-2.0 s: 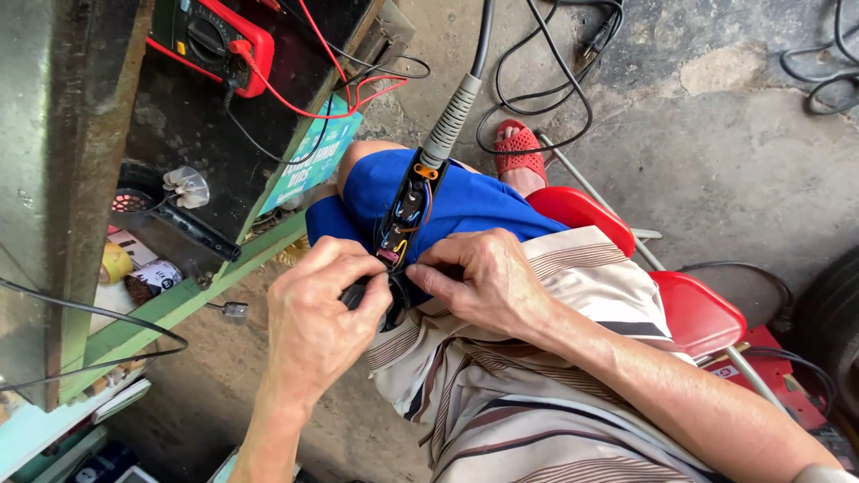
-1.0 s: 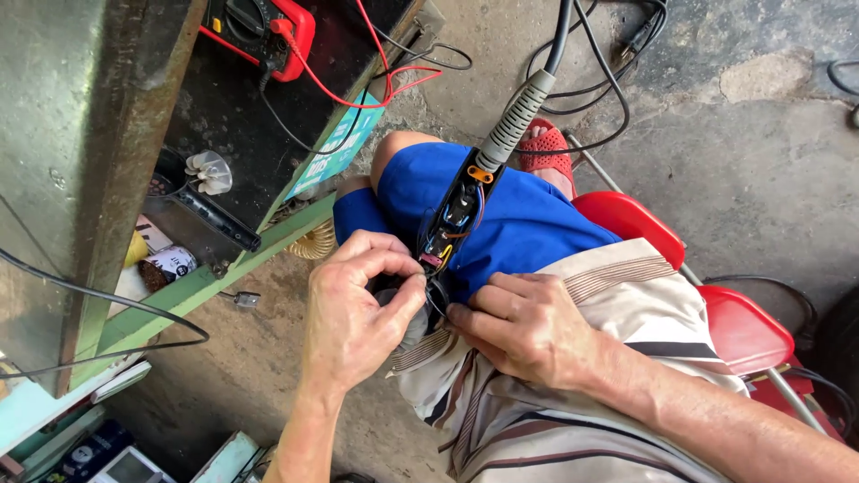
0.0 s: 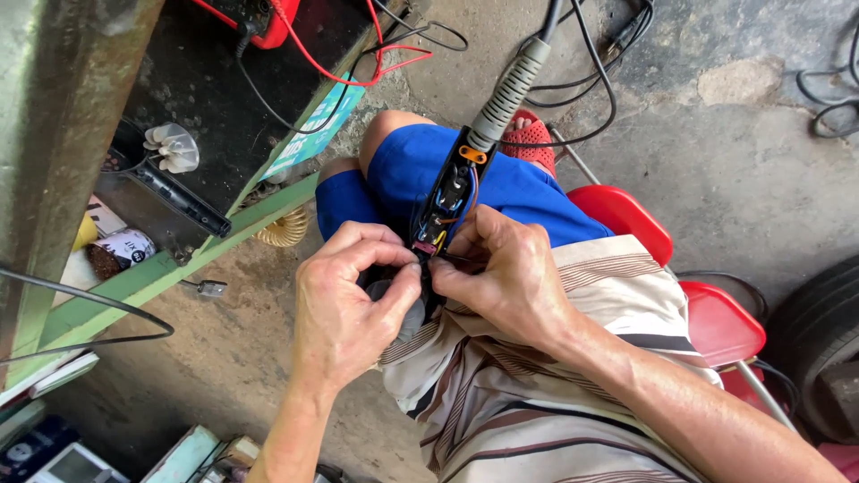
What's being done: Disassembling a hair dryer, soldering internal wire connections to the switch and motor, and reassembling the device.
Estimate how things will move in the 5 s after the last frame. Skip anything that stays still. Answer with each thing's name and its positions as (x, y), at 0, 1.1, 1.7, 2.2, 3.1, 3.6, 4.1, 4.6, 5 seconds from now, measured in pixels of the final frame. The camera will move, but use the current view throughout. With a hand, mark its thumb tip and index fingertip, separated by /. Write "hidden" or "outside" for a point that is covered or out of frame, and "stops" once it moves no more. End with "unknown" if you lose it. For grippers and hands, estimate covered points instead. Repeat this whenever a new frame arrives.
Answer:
left hand: (413, 267)/(416, 266) (421, 275)/(431, 237) (415, 262)/(439, 241) (413, 264)/(433, 238) (408, 263)/(429, 240) (409, 264)/(428, 241) (406, 262)/(426, 241) (422, 260)/(422, 232) (417, 258)/(424, 233)
right hand: (433, 268)/(455, 260) (433, 259)/(460, 235) (438, 249)/(469, 231) (460, 250)/(462, 223) (433, 256)/(453, 218) (436, 275)/(457, 228) (460, 272)/(468, 266) (441, 263)/(438, 255) (548, 221)/(545, 211)

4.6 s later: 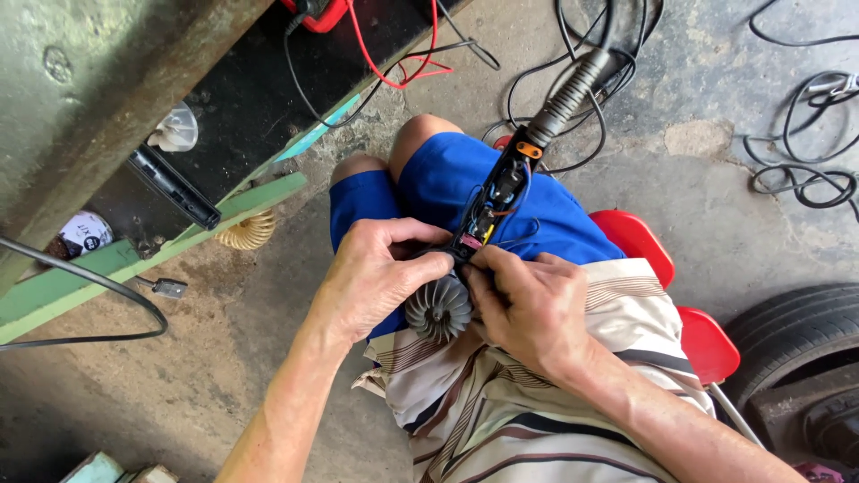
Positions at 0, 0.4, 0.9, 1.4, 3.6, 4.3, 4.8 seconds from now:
left hand: (456, 265)/(452, 237) (456, 261)/(459, 237) (416, 232)/(429, 197) (445, 255)/(461, 243) unknown
right hand: (473, 270)/(474, 260) (589, 235)/(588, 224) (541, 222)/(529, 212) (528, 218)/(528, 214) unknown

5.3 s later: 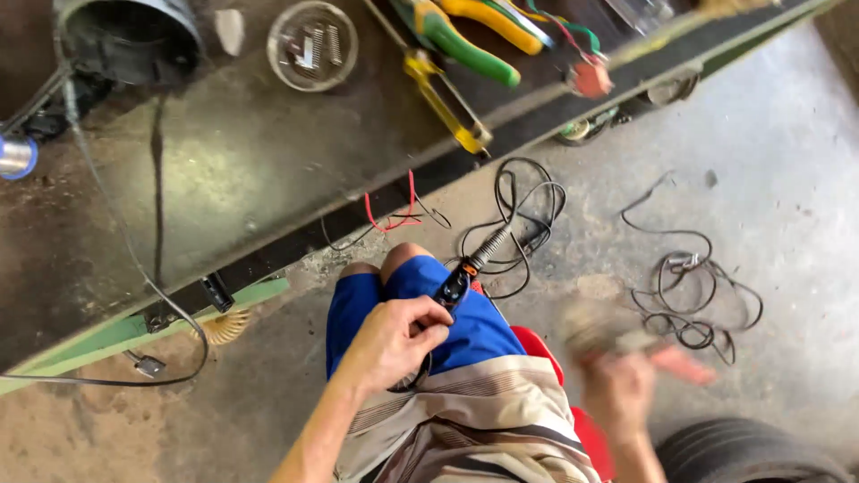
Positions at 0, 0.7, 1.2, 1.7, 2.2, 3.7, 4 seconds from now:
opened black hair dryer body with fan and cord: (436, 311) (421, 319) (421, 319) (433, 304) (440, 296) stops
red-handled wire stripper: (628, 349) (570, 432) (564, 371) (521, 350) (487, 360) (484, 370) (486, 367)
left hand: (447, 332)/(452, 327) (593, 467)/(575, 387) (540, 404)/(525, 335) (440, 325)/(442, 308) (451, 328)/(452, 328) (449, 340)/(446, 344) (446, 339)/(444, 346)
right hand: (596, 348)/(593, 340) (600, 398)/(547, 382) (548, 409)/(543, 356) (531, 375)/(511, 336) (493, 379)/(473, 341) (488, 392)/(470, 345) (485, 391)/(467, 346)

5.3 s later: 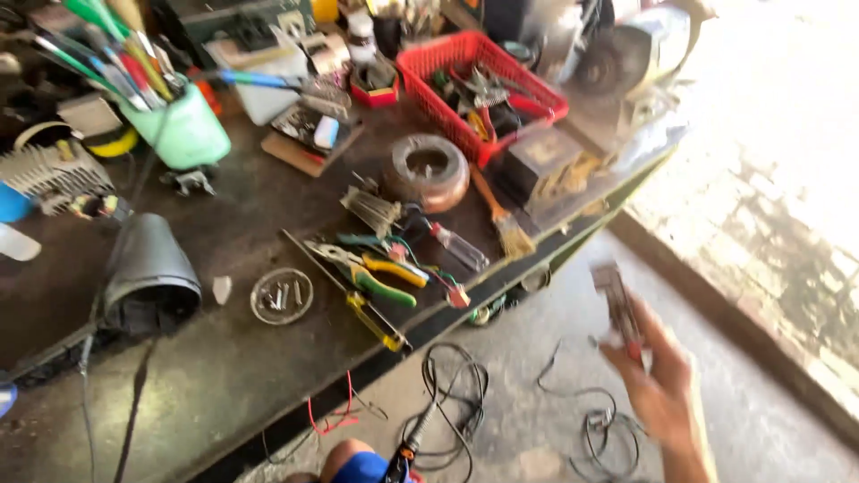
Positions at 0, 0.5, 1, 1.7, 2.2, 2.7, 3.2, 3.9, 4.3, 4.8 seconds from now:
opened black hair dryer body with fan and cord: hidden hidden (368, 471) outside outside outside stops
red-handled wire stripper: (623, 317) (498, 77) hidden hidden hidden hidden hidden hidden hidden hidden
right hand: (605, 348)/(626, 291) (488, 91)/(505, 63) (577, 304)/(579, 316) outside outside outside outside outside outside outside

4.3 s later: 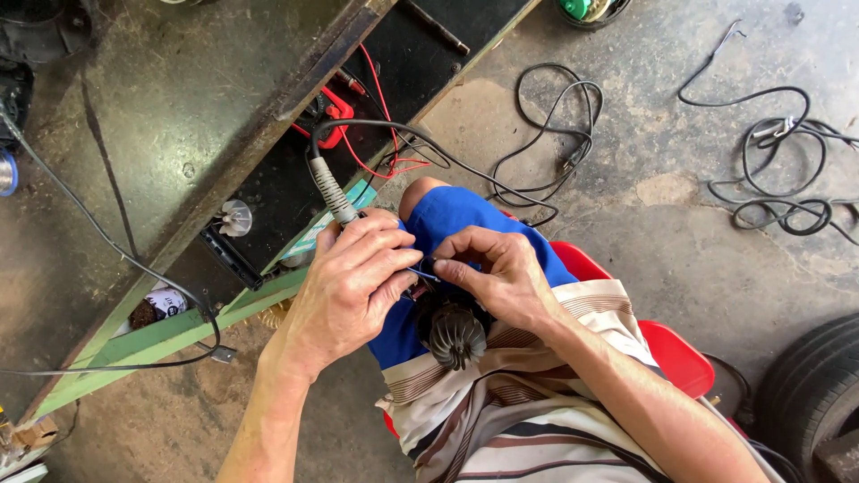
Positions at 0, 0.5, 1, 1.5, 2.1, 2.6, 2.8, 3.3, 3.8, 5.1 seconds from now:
left hand: (413, 274)/(418, 263) (415, 256)/(423, 258) (410, 251)/(421, 257) (427, 273)/(427, 270) (414, 273)/(427, 263) (421, 275)/(416, 273) (423, 274)/(415, 271) (420, 269)/(416, 269) (415, 275)/(413, 275) (414, 264)/(415, 274)
right hand: (436, 267)/(439, 264) (457, 273)/(456, 270) (459, 287)/(453, 288) (438, 275)/(436, 273) (451, 272)/(442, 269) (444, 269)/(437, 263) (444, 269)/(438, 262) (440, 281)/(435, 266) (448, 280)/(428, 264) (426, 276)/(429, 267)

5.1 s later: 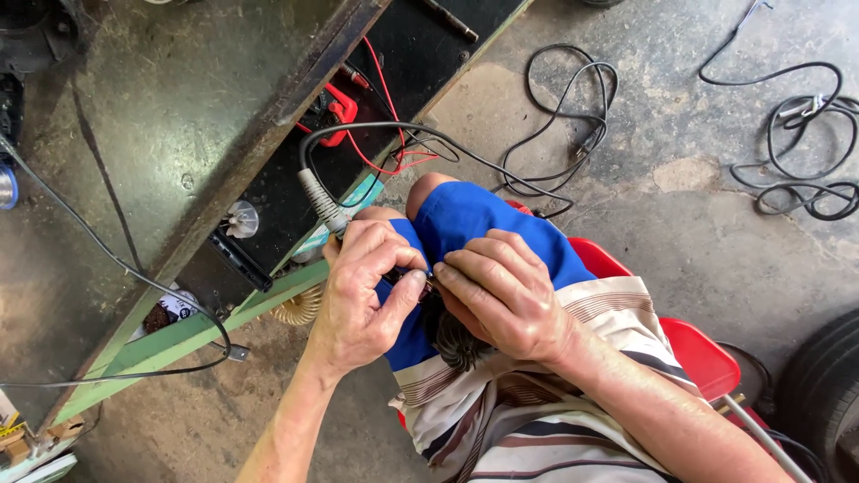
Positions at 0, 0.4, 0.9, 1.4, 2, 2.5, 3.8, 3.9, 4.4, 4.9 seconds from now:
opened black hair dryer body with fan and cord: (429, 295) (432, 299) (437, 292) (443, 295) (440, 295) (439, 295) (437, 320) (439, 317) (381, 301) (356, 296)
left hand: (423, 269)/(424, 279) (429, 275)/(429, 276) (432, 266)/(431, 274) (439, 271)/(441, 279) (435, 270)/(435, 277) (434, 267)/(434, 274) (420, 288)/(422, 279) (407, 296)/(415, 284) (389, 322)/(369, 284) (372, 297)/(382, 294)
right hand: (436, 282)/(439, 272) (439, 278)/(443, 282) (458, 273)/(456, 252) (455, 275)/(457, 281) (453, 278)/(451, 268) (448, 268)/(451, 286) (452, 269)/(452, 273) (455, 265)/(457, 280) (417, 279)/(419, 281) (380, 294)/(384, 300)

